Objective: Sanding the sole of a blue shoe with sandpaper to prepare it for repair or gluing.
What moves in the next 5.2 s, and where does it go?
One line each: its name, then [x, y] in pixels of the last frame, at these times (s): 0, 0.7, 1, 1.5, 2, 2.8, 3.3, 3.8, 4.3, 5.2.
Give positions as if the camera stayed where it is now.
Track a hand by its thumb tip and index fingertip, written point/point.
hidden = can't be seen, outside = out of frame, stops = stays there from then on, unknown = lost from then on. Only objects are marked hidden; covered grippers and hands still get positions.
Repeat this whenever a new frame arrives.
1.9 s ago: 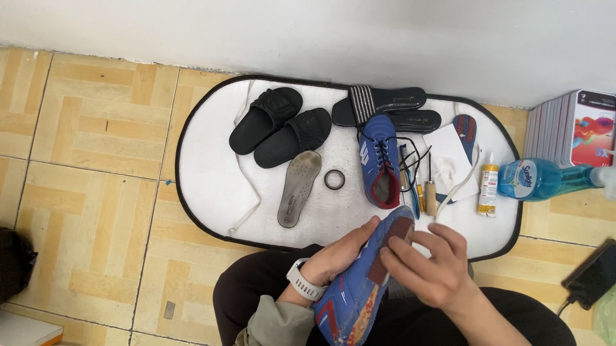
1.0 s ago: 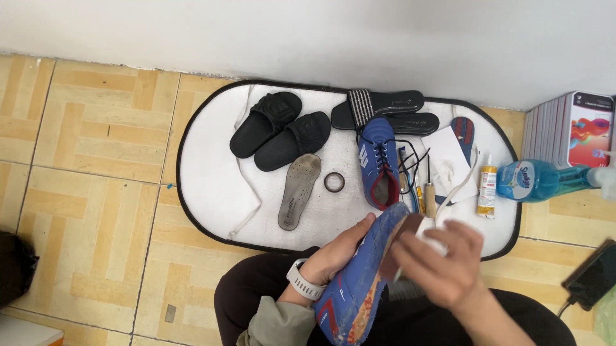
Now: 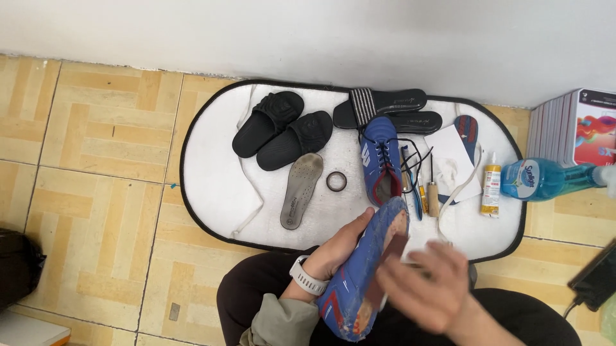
blue shoe with stripped sole: [364, 271] [365, 267] [364, 257] [359, 246] [364, 263] [362, 267] [358, 268] [359, 266] [357, 270] [359, 265]
brown sandpaper piece: [387, 267] [415, 211] [423, 215] [416, 217] [392, 263] [379, 278] [385, 241] [380, 271] [383, 241] [366, 286]
left hand: [369, 209]/[393, 227] [381, 200]/[386, 210] [369, 195]/[367, 194] [341, 188]/[361, 194] [362, 201]/[394, 219] [379, 208]/[395, 220] [376, 207]/[403, 213] [377, 205]/[397, 216] [376, 207]/[403, 215] [375, 203]/[397, 216]
right hand: [382, 275]/[382, 273] [446, 200]/[425, 205] [427, 212]/[423, 214] [414, 219]/[411, 212] [397, 263]/[401, 258] [381, 294]/[373, 285] [373, 243]/[384, 242] [382, 282]/[375, 276] [374, 242]/[379, 245] [359, 304]/[362, 302]

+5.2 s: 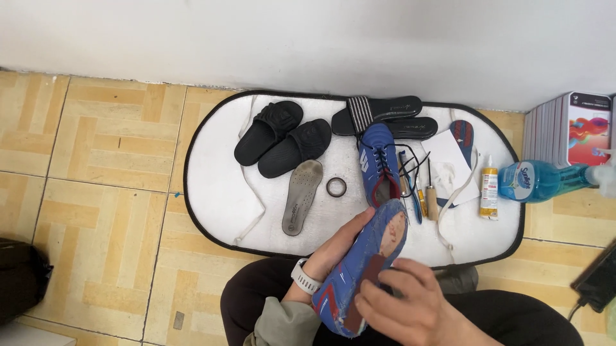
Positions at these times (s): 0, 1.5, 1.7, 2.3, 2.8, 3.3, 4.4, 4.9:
brown sandpaper piece: [366, 286] [377, 249] [368, 280] [399, 226] [385, 245] [416, 197] [378, 271] [395, 236]
left hand: [373, 207]/[395, 219] [371, 209]/[395, 217] [372, 205]/[394, 224] [375, 210]/[403, 212] [384, 209]/[387, 216] [383, 220]/[393, 224] [367, 213]/[386, 227] [365, 207]/[393, 230]
right hand: [359, 304]/[362, 302] [364, 253]/[376, 252] [366, 293]/[362, 291] [390, 231]/[396, 230] [382, 252]/[379, 256] [435, 186]/[429, 193] [372, 278]/[373, 281] [411, 224]/[402, 226]

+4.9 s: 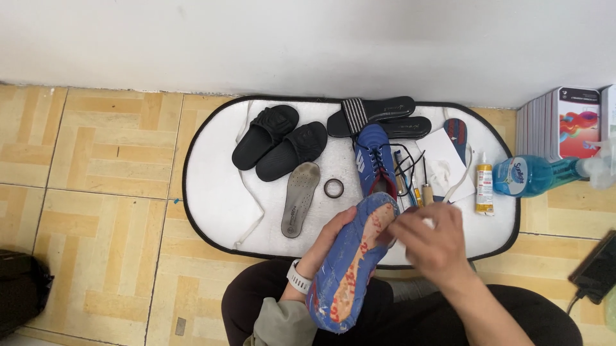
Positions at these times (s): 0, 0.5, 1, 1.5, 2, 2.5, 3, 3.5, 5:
blue shoe with stripped sole: [351, 263] [353, 261] [354, 267] [359, 275] [396, 261] [400, 257] [398, 257] [386, 219] [393, 213]
brown sandpaper piece: [388, 234] [419, 205] [413, 233] [417, 208] [412, 238] [434, 206] [422, 214] [391, 243] [447, 200]
left hand: [357, 206]/[386, 228] [346, 209]/[385, 238] [347, 217]/[386, 245] [357, 233]/[389, 259] [398, 282]/[395, 211] [398, 282]/[398, 217] [397, 284]/[403, 224] [392, 237]/[373, 214] [343, 251]/[362, 214]
right hand: [403, 221]/[394, 223] [438, 194]/[426, 198] [406, 233]/[411, 236] [430, 193]/[425, 200] [406, 243]/[409, 243] [437, 201]/[431, 206] [423, 210]/[420, 213] [398, 248]/[386, 246] [450, 195]/[434, 173]

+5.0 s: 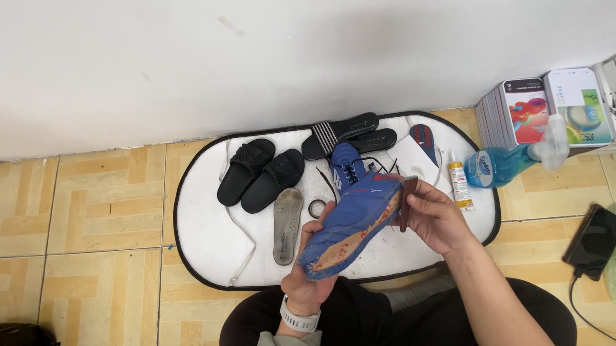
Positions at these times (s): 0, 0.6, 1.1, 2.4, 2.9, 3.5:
blue shoe with stripped sole: [353, 224] [352, 249] [346, 251] [321, 244] [292, 223] [332, 218]
brown sandpaper piece: [406, 203] [367, 261] [354, 255] [422, 184] [415, 216] [419, 217]
left hand: [302, 268]/[321, 230] [340, 232]/[351, 215] [334, 236]/[347, 219] [311, 232]/[323, 215] [295, 217]/[273, 212] [309, 231]/[344, 223]
right hand: [407, 198]/[392, 179] [379, 251]/[374, 252] [350, 267]/[351, 261] [429, 185]/[428, 183] [424, 210]/[425, 207] [309, 288]/[301, 241]

